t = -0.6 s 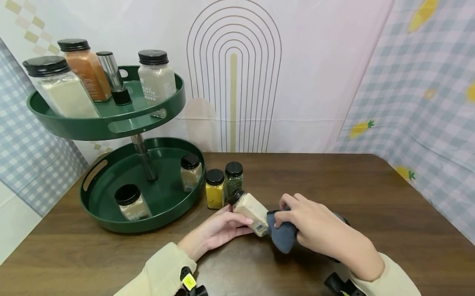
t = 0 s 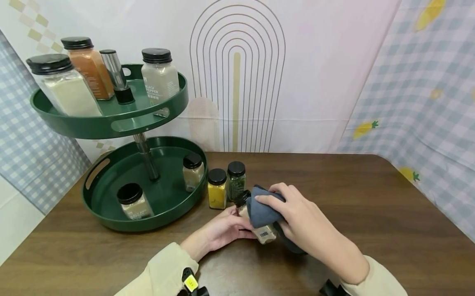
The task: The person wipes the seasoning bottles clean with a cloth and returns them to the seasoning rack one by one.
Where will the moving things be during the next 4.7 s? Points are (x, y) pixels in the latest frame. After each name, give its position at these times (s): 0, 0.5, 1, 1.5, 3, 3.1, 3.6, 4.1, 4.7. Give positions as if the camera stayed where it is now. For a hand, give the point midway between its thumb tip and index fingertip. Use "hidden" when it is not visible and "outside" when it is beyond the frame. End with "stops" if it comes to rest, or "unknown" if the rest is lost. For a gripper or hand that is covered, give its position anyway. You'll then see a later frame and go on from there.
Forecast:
dark blue-gray cloth: (267, 211) (278, 215) (291, 222) (265, 214) (295, 242) (296, 234) (279, 206) (274, 216) (294, 238)
left hand: (259, 215) (256, 212) (256, 212) (261, 217) (259, 211) (258, 212) (258, 211) (255, 206) (256, 204)
right hand: (271, 205) (285, 210) (298, 213) (268, 208) (300, 234) (300, 226) (281, 200) (278, 214) (299, 226)

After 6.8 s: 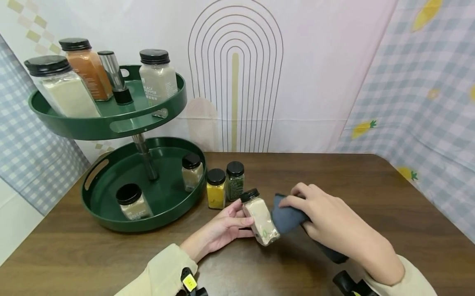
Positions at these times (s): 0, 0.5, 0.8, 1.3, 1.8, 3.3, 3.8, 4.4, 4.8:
dark blue-gray cloth: (289, 218) (279, 223) (285, 232) (270, 214) (270, 226) (269, 225) (272, 241) (283, 235) (271, 219)
right hand: (292, 211) (284, 216) (292, 225) (274, 209) (277, 220) (275, 217) (279, 233) (286, 226) (275, 215)

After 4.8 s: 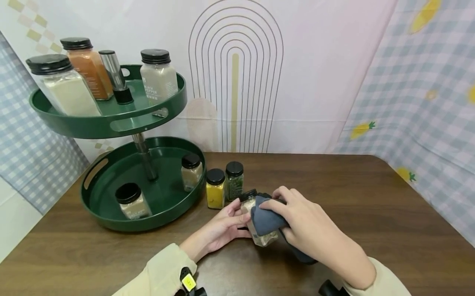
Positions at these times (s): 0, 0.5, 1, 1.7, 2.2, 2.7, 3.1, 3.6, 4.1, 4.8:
dark blue-gray cloth: (270, 219) (279, 240) (283, 212) (278, 224) (289, 238) (271, 210) (274, 224) (282, 238) (266, 215) (266, 246)
right hand: (274, 214) (287, 233) (286, 207) (282, 218) (293, 228) (275, 205) (278, 217) (287, 228) (272, 211) (273, 236)

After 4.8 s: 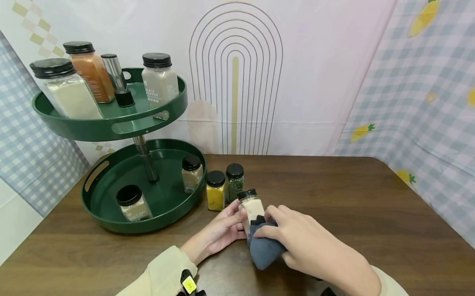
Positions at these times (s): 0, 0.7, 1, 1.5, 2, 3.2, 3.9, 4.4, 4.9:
small cream powder jar with black lid: (253, 215) (254, 223) (251, 216) (252, 214) (254, 220) (250, 208) (257, 223) (251, 212) (255, 212)
dark blue-gray cloth: (266, 248) (265, 218) (269, 226) (279, 252) (275, 213) (276, 240) (269, 214) (274, 223) (294, 220)
right hand: (273, 238) (269, 213) (272, 221) (282, 240) (276, 205) (280, 232) (274, 209) (281, 216) (297, 214)

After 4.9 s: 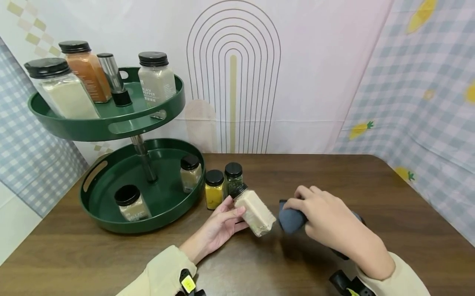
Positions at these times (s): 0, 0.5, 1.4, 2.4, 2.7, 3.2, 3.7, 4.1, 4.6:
small cream powder jar with black lid: (254, 210) (259, 222) (257, 213) (254, 211) (254, 211) (254, 204) (259, 216) (260, 220) (254, 211)
dark blue-gray cloth: (292, 219) (270, 210) (294, 216) (274, 227) (285, 235) (294, 207) (274, 203) (267, 212) (279, 220)
left hand: (248, 201) (254, 210) (249, 203) (249, 202) (248, 201) (245, 196) (253, 204) (256, 209) (250, 198)
right hand: (296, 213) (273, 204) (301, 207) (279, 221) (292, 227) (300, 202) (277, 198) (274, 206) (286, 214)

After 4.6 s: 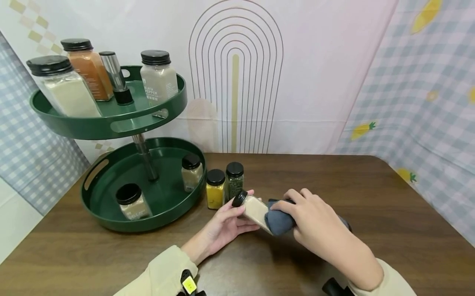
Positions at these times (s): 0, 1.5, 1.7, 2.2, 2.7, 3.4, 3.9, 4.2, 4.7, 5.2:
small cream powder jar with black lid: (255, 211) (256, 211) (261, 214) (261, 219) (257, 214) (262, 214) (256, 218) (255, 217) (258, 220) (258, 221)
dark blue-gray cloth: (281, 220) (284, 231) (299, 231) (267, 217) (276, 225) (301, 224) (266, 225) (270, 227) (289, 242) (266, 225)
right hand: (287, 214) (291, 224) (303, 222) (274, 211) (283, 219) (305, 217) (272, 217) (278, 221) (295, 234) (272, 219)

